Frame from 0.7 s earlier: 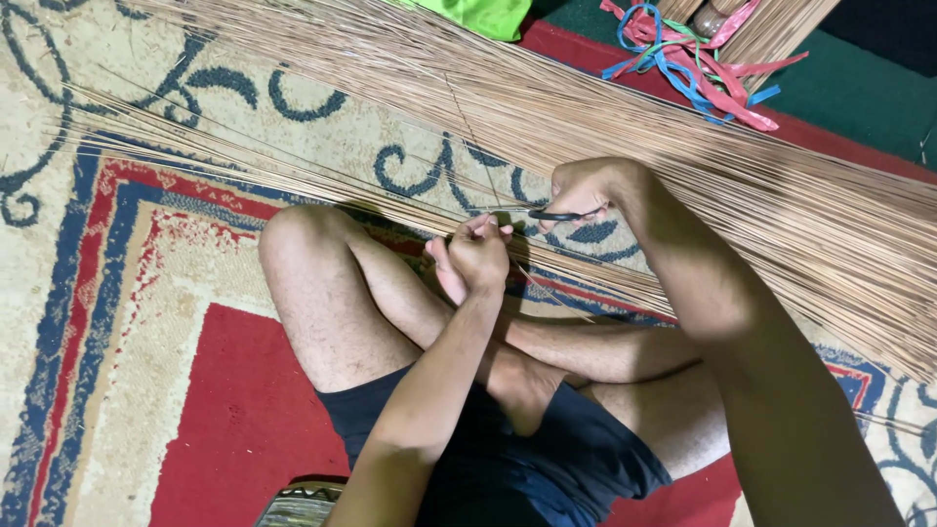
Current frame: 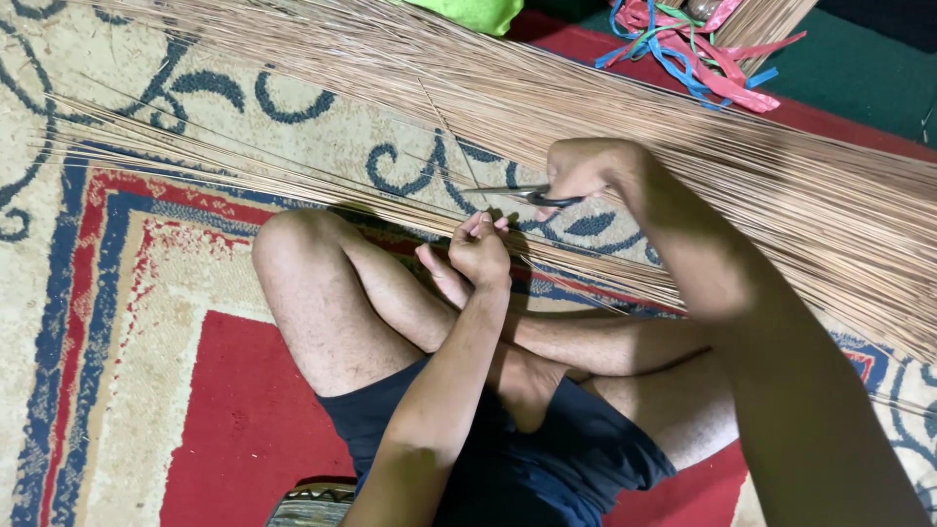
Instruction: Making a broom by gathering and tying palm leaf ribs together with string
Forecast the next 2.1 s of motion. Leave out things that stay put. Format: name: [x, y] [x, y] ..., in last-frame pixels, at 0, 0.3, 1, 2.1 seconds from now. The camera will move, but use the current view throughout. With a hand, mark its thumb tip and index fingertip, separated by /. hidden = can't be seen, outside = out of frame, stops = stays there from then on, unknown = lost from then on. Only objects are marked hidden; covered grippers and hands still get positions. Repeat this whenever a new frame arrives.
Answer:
black-handled scissors: [527, 193] [568, 245] [544, 289] [544, 289]
single thin palm leaf rib: [512, 261] [511, 262] [494, 240] [555, 219]
left hand: [486, 216]/[482, 213] [439, 212]/[435, 207] [374, 168]/[369, 168] [511, 203]/[509, 202]
right hand: [545, 218]/[571, 203] [595, 258]/[600, 236] [604, 285]/[609, 304] [611, 244]/[600, 247]

